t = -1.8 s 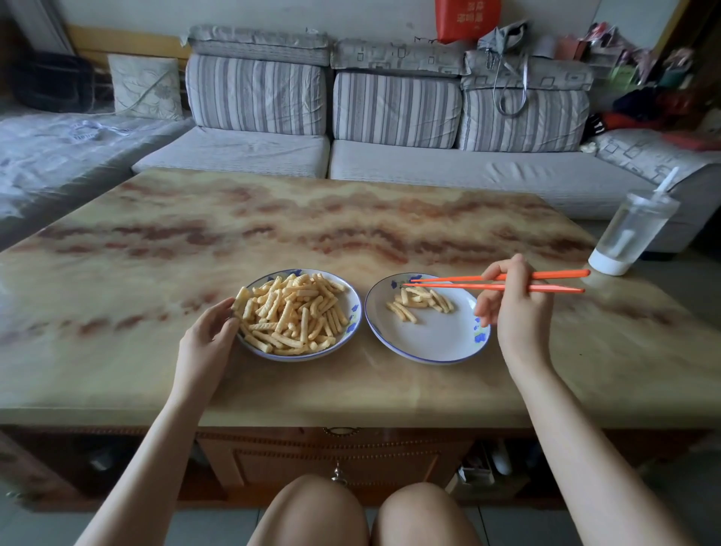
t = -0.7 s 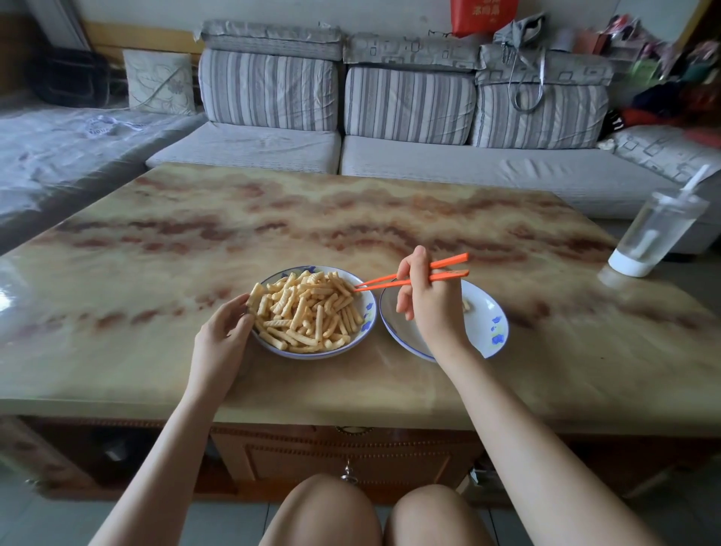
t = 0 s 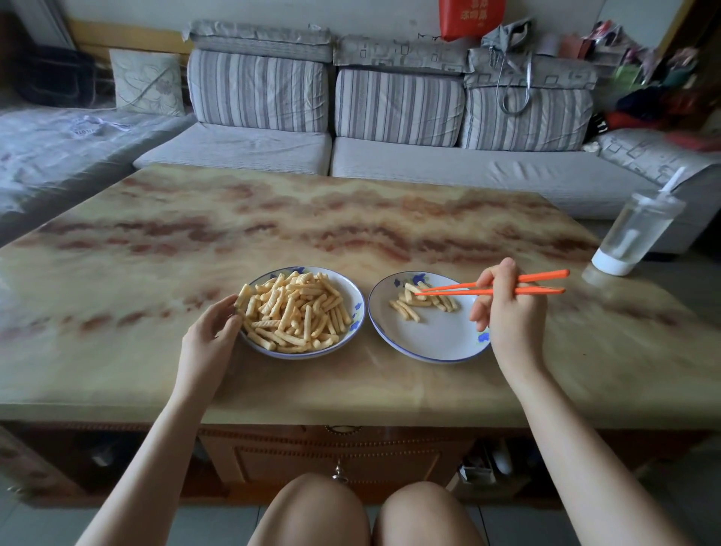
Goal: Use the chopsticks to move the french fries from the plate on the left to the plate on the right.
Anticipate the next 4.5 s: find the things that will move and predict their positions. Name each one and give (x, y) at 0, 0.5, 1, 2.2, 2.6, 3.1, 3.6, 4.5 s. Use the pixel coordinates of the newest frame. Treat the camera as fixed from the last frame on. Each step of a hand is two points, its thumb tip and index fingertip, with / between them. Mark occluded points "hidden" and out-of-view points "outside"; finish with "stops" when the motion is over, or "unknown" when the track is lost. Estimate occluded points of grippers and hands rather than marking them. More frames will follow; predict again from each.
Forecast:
pair of orange chopsticks: (492, 286) (435, 273) (398, 275) (498, 288) (453, 277) (403, 278) (426, 278) (493, 282)
french fry: hidden hidden (330, 289) (406, 295) hidden hidden hidden hidden
french fry: hidden hidden hidden hidden hidden (331, 302) (344, 290) hidden
right hand: (509, 261)/(481, 289) (454, 245)/(427, 273) (409, 246)/(386, 279) (516, 260)/(486, 289) (471, 248)/(443, 276) (416, 247)/(392, 280) (447, 245)/(421, 278) (514, 259)/(485, 281)

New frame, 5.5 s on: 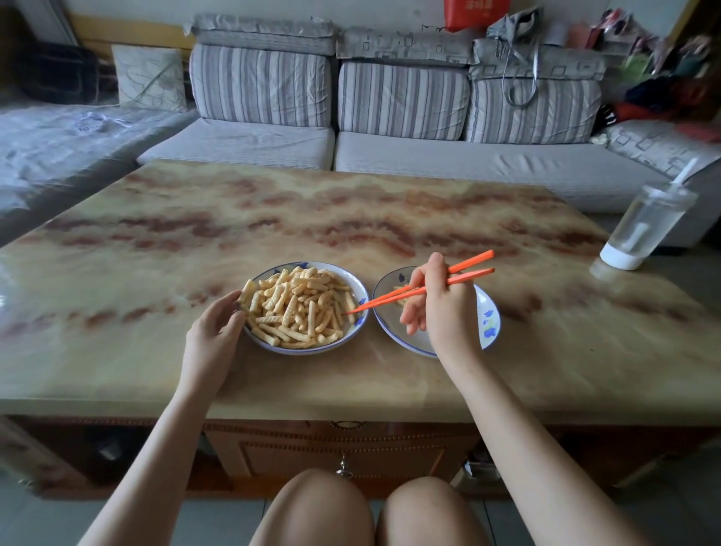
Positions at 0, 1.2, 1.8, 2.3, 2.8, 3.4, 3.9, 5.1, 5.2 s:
pair of orange chopsticks: (420, 288) (523, 291) (434, 286) (431, 291) (491, 290) (479, 293) (430, 303) (535, 302) (537, 303)
french fry: (349, 307) (432, 292) hidden hidden hidden hidden hidden hidden hidden
french fry: hidden hidden hidden (348, 301) (389, 279) hidden hidden hidden hidden
right hand: (438, 256)/(413, 292) (545, 275)/(516, 289) (457, 258)/(433, 285) (452, 265)/(425, 293) (518, 274)/(490, 289) (507, 272)/(474, 291) (449, 274)/(423, 304) (556, 282)/(521, 300) (557, 283)/(521, 300)

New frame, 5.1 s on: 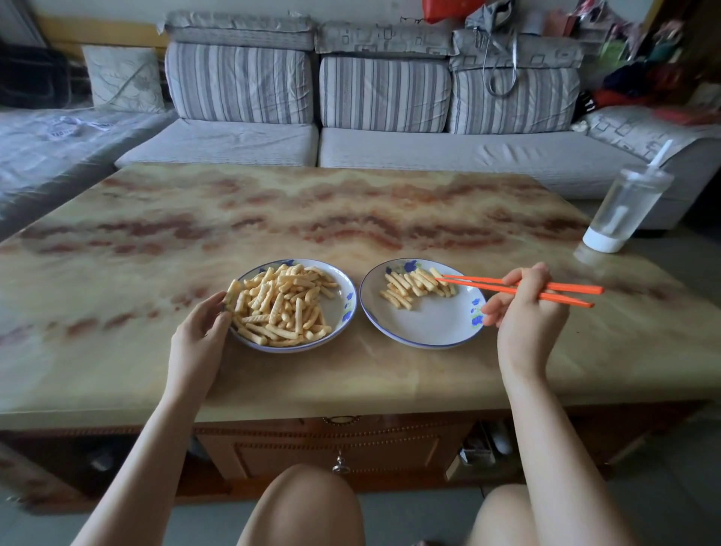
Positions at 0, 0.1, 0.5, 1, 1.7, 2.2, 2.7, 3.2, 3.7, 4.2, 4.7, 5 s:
pair of orange chopsticks: (519, 287) (521, 288) (492, 281) (414, 300) (416, 298) (407, 291) (468, 277) (496, 278) (416, 294) (403, 295) (439, 287) (494, 281)
french fry: hidden hidden hidden hidden (329, 305) (325, 305) (380, 269) hidden hidden hidden hidden hidden
french fry: hidden hidden hidden hidden hidden hidden hidden hidden hidden (326, 302) (340, 285) (393, 265)
right hand: (539, 266)/(505, 286) (540, 267)/(505, 287) (515, 259)/(481, 279) (431, 268)/(406, 302) (435, 269)/(409, 302) (422, 261)/(394, 293) (492, 253)/(462, 278) (519, 257)/(487, 276) (431, 261)/(405, 295) (416, 264)/(391, 298) (464, 263)/(435, 287) (519, 266)/(491, 280)

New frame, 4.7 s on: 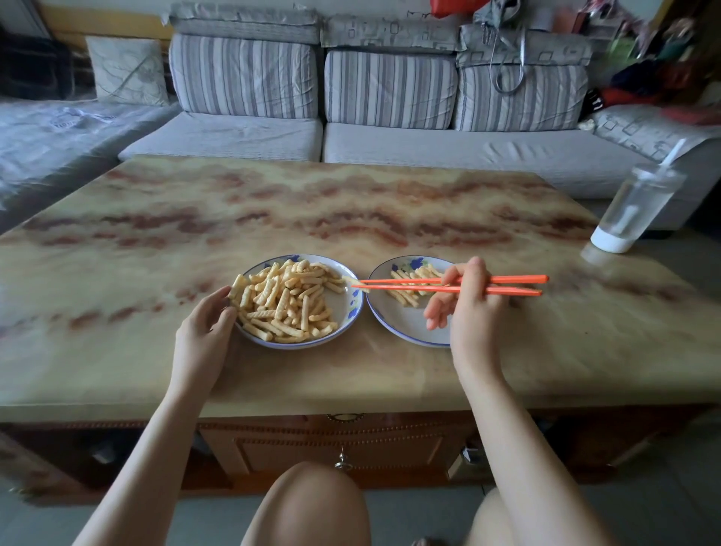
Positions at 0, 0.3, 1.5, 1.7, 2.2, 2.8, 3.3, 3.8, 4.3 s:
pair of orange chopsticks: (448, 285) (505, 280) (420, 287) (410, 286) (449, 281) (495, 281) (413, 287) (405, 285) (472, 275)
french fry: (347, 281) (401, 262) hidden hidden hidden hidden hidden hidden hidden
french fry: hidden hidden hidden (318, 307) (342, 287) hidden hidden hidden hidden
french fry: hidden hidden hidden hidden hidden hidden (314, 295) (316, 293) (369, 264)
right hand: (475, 261)/(445, 285) (530, 265)/(501, 279) (443, 257)/(414, 284) (432, 255)/(403, 285) (475, 255)/(450, 280) (521, 263)/(489, 280) (436, 256)/(405, 285) (425, 254)/(400, 287) (501, 253)/(470, 274)

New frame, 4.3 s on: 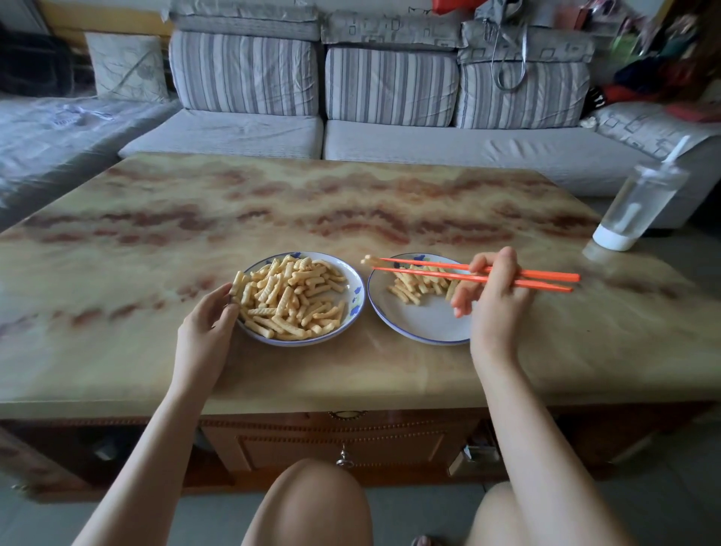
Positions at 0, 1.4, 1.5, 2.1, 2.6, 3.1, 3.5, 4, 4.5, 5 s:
pair of orange chopsticks: (475, 272) (422, 289) (431, 285) (504, 277) (441, 283) (410, 291) (494, 277) (502, 276) (432, 285) (416, 287)
french fry: hidden (325, 312) (327, 300) (415, 265) hidden hidden hidden hidden hidden hidden
french fry: hidden hidden hidden hidden hidden (311, 314) (387, 261) hidden hidden hidden
right hand: (504, 250)/(473, 271) (441, 255)/(417, 289) (454, 252)/(429, 286) (524, 255)/(491, 276) (465, 251)/(435, 279) (429, 256)/(405, 291) (522, 256)/(491, 275) (527, 255)/(493, 274) (453, 250)/(428, 287) (429, 256)/(404, 291)

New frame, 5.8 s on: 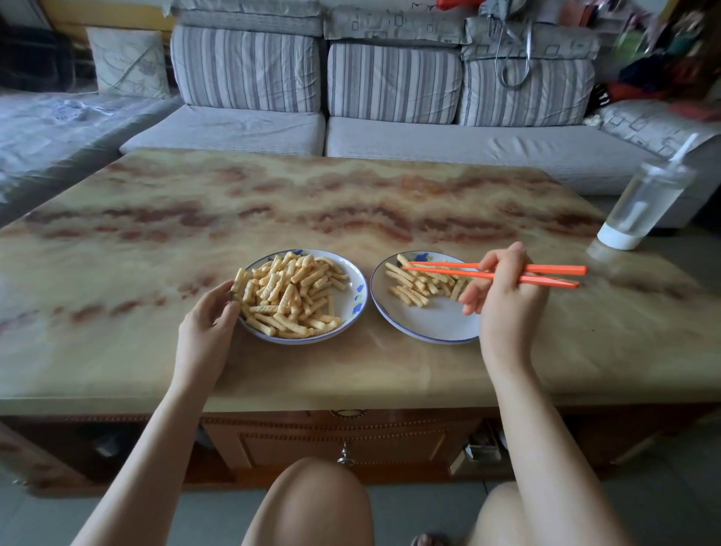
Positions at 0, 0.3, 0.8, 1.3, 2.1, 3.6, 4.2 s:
pair of orange chopsticks: (496, 271) (497, 270) (413, 279) (443, 274) (506, 273) (485, 275) (473, 272)
french fry: hidden hidden (325, 288) (338, 270) hidden hidden hidden
right hand: (517, 244)/(485, 270) (516, 245)/(484, 268) (433, 248)/(403, 277) (470, 246)/(438, 273) (527, 250)/(493, 272) (506, 250)/(473, 275) (497, 250)/(463, 270)

